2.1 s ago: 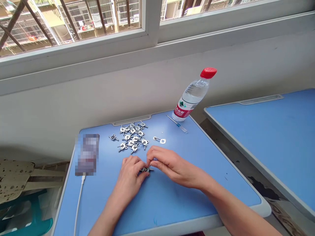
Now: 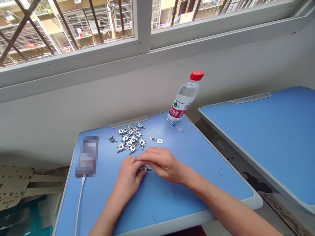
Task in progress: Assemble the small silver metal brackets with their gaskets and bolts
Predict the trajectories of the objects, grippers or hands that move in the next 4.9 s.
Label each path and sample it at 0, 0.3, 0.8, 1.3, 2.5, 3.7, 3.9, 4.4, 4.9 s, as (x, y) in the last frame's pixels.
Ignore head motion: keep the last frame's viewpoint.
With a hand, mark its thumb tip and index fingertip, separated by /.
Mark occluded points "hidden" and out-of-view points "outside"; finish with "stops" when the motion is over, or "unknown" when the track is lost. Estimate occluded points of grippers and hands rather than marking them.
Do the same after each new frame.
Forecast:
left hand: (143, 170)/(147, 168) (144, 169)/(146, 169) (144, 170)/(146, 169) (144, 169)/(146, 169) (144, 169)/(146, 168) (142, 168)/(145, 167) (143, 168)/(145, 166) (142, 167)/(144, 167) (141, 168)/(142, 158)
right hand: (145, 160)/(137, 164) (145, 158)/(145, 165) (145, 156)/(144, 161) (144, 157)/(144, 161) (146, 156)/(146, 160) (147, 155)/(140, 155) (147, 156)/(139, 159) (143, 155)/(142, 158) (150, 154)/(143, 161)

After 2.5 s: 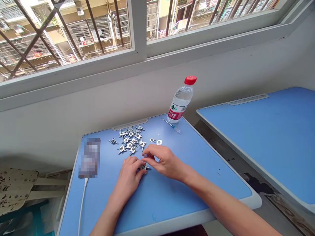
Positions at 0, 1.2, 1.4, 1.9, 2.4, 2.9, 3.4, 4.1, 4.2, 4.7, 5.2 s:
small metal screwdriver: (146, 161) (146, 160) (146, 162) (146, 161) (146, 161) (146, 160) (140, 158) (140, 160) (140, 160) (140, 160) hidden
left hand: (144, 169)/(146, 169) (142, 169)/(145, 167) (143, 169)/(145, 167) (142, 168)/(144, 168) (141, 169)/(142, 159) (140, 168)/(143, 160) (141, 166)/(144, 153) (141, 167)/(143, 152) (141, 167)/(143, 152) (141, 167)/(144, 157) (140, 165)/(144, 159)
right hand: (144, 156)/(144, 160) (145, 155)/(139, 155) (146, 156)/(138, 158) (142, 155)/(141, 158) (148, 154)/(142, 160) (143, 154)/(144, 161) (143, 157)/(139, 161) (143, 158)/(139, 162) (143, 158)/(139, 163) (143, 158)/(133, 160) (139, 157)/(135, 162)

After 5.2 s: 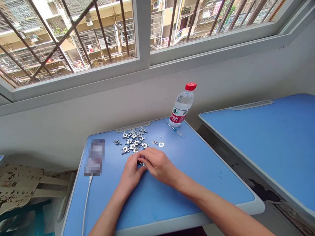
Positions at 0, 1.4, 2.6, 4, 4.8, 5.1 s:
left hand: (143, 165)/(146, 160) (143, 168)/(145, 165) (144, 168)/(146, 167) (145, 169)/(146, 167) (143, 169)/(146, 167) (141, 172)/(146, 166)
right hand: (142, 156)/(138, 161) (149, 153)/(146, 157) (145, 152)/(144, 155) (147, 154)/(139, 152) (146, 154)/(142, 154) (148, 155)/(141, 155)

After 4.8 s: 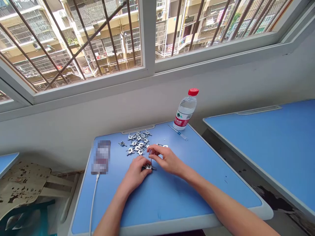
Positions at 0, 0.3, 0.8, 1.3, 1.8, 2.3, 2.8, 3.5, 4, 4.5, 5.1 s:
right hand: (151, 155)/(147, 154) (153, 155)/(146, 155) (153, 156)/(151, 161) (153, 157)/(150, 161) (153, 156)/(152, 160) (153, 152)/(152, 155) (157, 166)/(152, 165) (155, 166)/(155, 166) (154, 163)/(155, 164) (156, 164)/(158, 168) (159, 161)/(157, 166)

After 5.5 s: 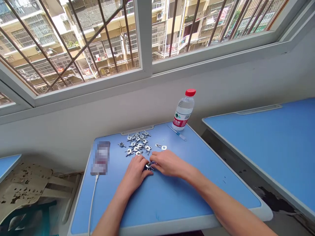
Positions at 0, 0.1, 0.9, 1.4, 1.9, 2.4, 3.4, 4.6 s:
left hand: (152, 172)/(150, 167) (152, 170)/(148, 167) (148, 170)/(155, 166) (147, 170)/(147, 168) (146, 169)/(147, 170) (149, 171)/(150, 172) (147, 170)/(149, 170) (143, 168)/(146, 172)
right hand: (154, 164)/(156, 166) (153, 169)/(154, 165) (155, 167)/(156, 172) (155, 169)/(158, 175) (153, 168)/(153, 164) (157, 170)/(158, 171) (158, 163)/(156, 170) (150, 167)/(151, 173)

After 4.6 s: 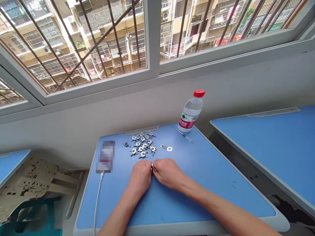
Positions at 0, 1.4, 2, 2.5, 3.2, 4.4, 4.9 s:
silver metal bracket with gasket: (152, 167) (152, 167) (151, 168) (146, 166) (133, 151) (133, 149) (133, 149)
small metal screwdriver: hidden (157, 169) (157, 166) (153, 165) (160, 156) (160, 152) (161, 150)
left hand: (147, 168)/(151, 173) (149, 171)/(149, 172) (148, 171)/(148, 171) (144, 166)/(144, 169) (130, 152)/(134, 150) (123, 150)/(130, 141) (124, 147)/(126, 146)
right hand: (155, 168)/(156, 173) (159, 169)/(159, 171) (158, 167)/(159, 171) (154, 165)/(154, 167) (160, 155)/(161, 159) (159, 152)/(160, 156) (161, 149)/(162, 154)

